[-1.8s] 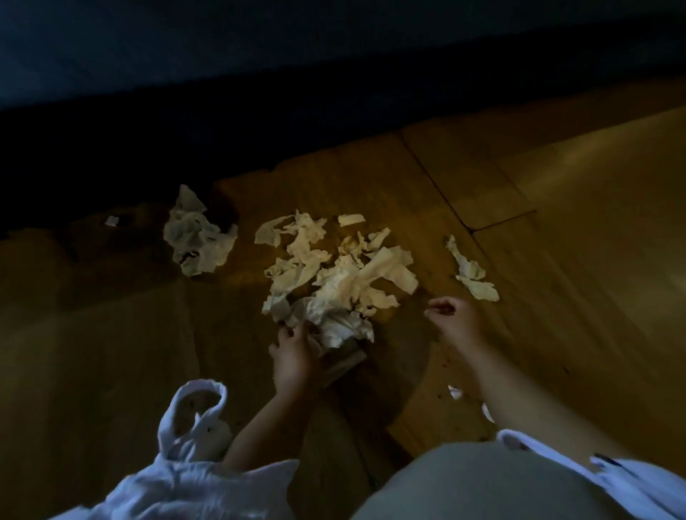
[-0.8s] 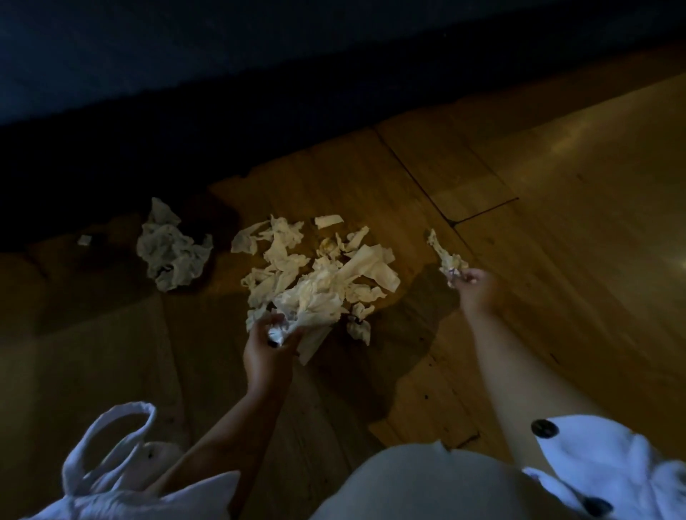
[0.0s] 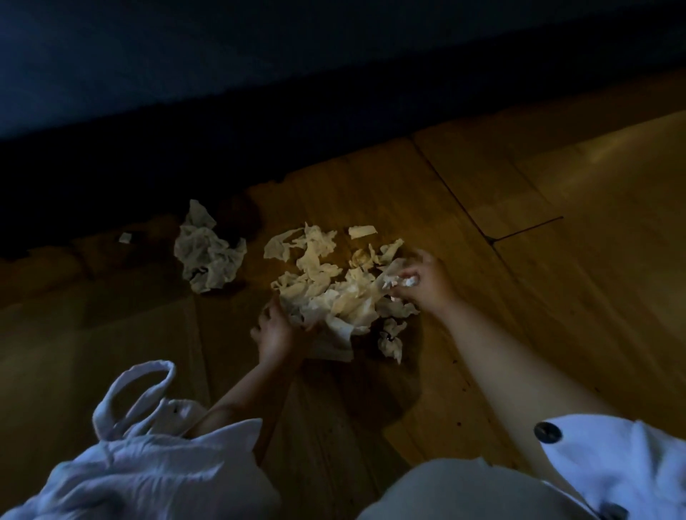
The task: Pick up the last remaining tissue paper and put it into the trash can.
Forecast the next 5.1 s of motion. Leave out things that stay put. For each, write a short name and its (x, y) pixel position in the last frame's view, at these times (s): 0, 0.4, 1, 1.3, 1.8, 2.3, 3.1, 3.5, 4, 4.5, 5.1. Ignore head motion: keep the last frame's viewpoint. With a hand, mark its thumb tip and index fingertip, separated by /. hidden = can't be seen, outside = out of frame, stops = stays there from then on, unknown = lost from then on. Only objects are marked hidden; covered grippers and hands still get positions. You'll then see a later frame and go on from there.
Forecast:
bunch of white tissue paper: (339, 302) (350, 300) (324, 294) (267, 303) outside hidden hidden hidden hidden hidden hidden
left hand: (316, 322)/(272, 292) (315, 316)/(303, 307) (276, 287)/(267, 284) (161, 283)/(170, 298) unknown
right hand: (394, 289)/(395, 274) (385, 293)/(392, 279) (352, 261)/(369, 246) (274, 240)/(308, 224) unknown

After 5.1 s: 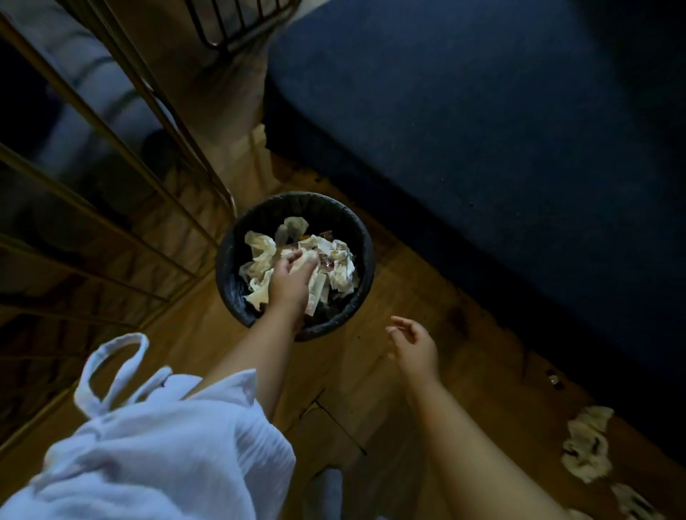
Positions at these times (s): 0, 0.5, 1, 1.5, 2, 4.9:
large crumpled tissue: (587, 445) (587, 445) (587, 445) (587, 445) (587, 445) (591, 475)
left hand: (317, 256)/(306, 252) (468, 406)/(463, 397) outside outside outside (624, 468)/(600, 446)
right hand: (391, 328)/(391, 318) (550, 444)/(547, 427) outside outside outside outside/(631, 519)

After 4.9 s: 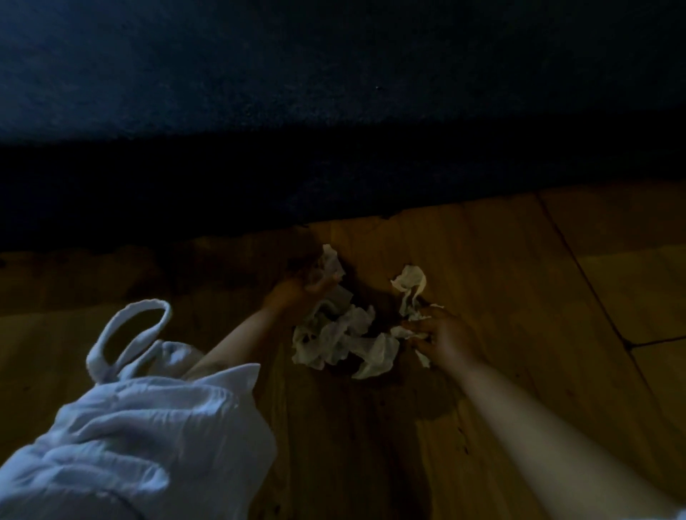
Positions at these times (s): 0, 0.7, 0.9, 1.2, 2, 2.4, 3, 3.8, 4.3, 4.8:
large crumpled tissue: (330, 316) (362, 380) (369, 390) (366, 386) (324, 377) (290, 358) (307, 377) (330, 373) (315, 365) (262, 365)
bunch of torn tissue scraps: (413, 306) (416, 308) (406, 308) (457, 319) (459, 389) (366, 392) (395, 389) (409, 367) (407, 363) (397, 342)
left hand: (331, 275)/(315, 276) (376, 388)/(362, 321) (372, 413)/(367, 330) (352, 379)/(361, 345) (318, 387)/(292, 354) (286, 371)/(272, 356) (307, 392)/(292, 368) (330, 392)/(321, 390) (335, 356)/(327, 369) (274, 346)/(270, 358)
right hand: (409, 334)/(402, 316) (419, 323)/(415, 274) (410, 317)/(393, 293) (459, 321)/(455, 301) (461, 385)/(455, 372) (367, 391)/(355, 363) (398, 402)/(385, 355) (420, 375)/(417, 358) (414, 373)/(413, 358) (397, 347)/(400, 319)

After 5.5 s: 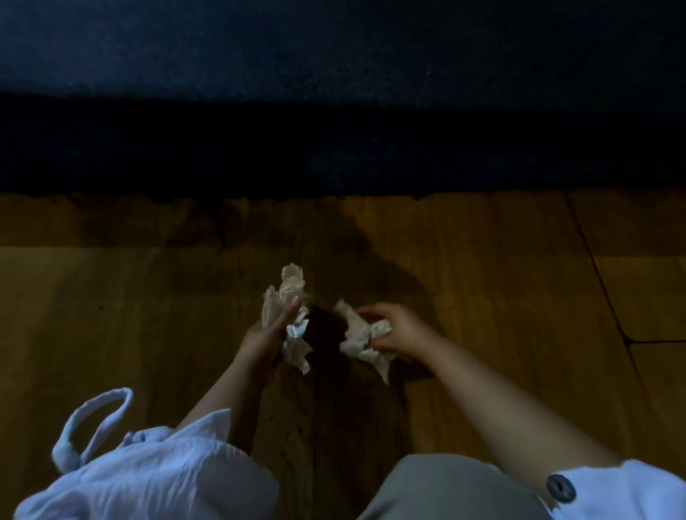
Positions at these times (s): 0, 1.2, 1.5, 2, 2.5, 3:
large crumpled tissue: (288, 315) (305, 318) (247, 287) hidden hidden hidden
bunch of torn tissue scraps: (364, 337) (389, 328) (388, 280) hidden hidden hidden
left hand: (300, 299)/(303, 311) (309, 296)/(303, 317) (252, 249)/(264, 282) unknown
right hand: (369, 342)/(360, 310) (373, 308)/(386, 306) (374, 231)/(407, 235) unknown

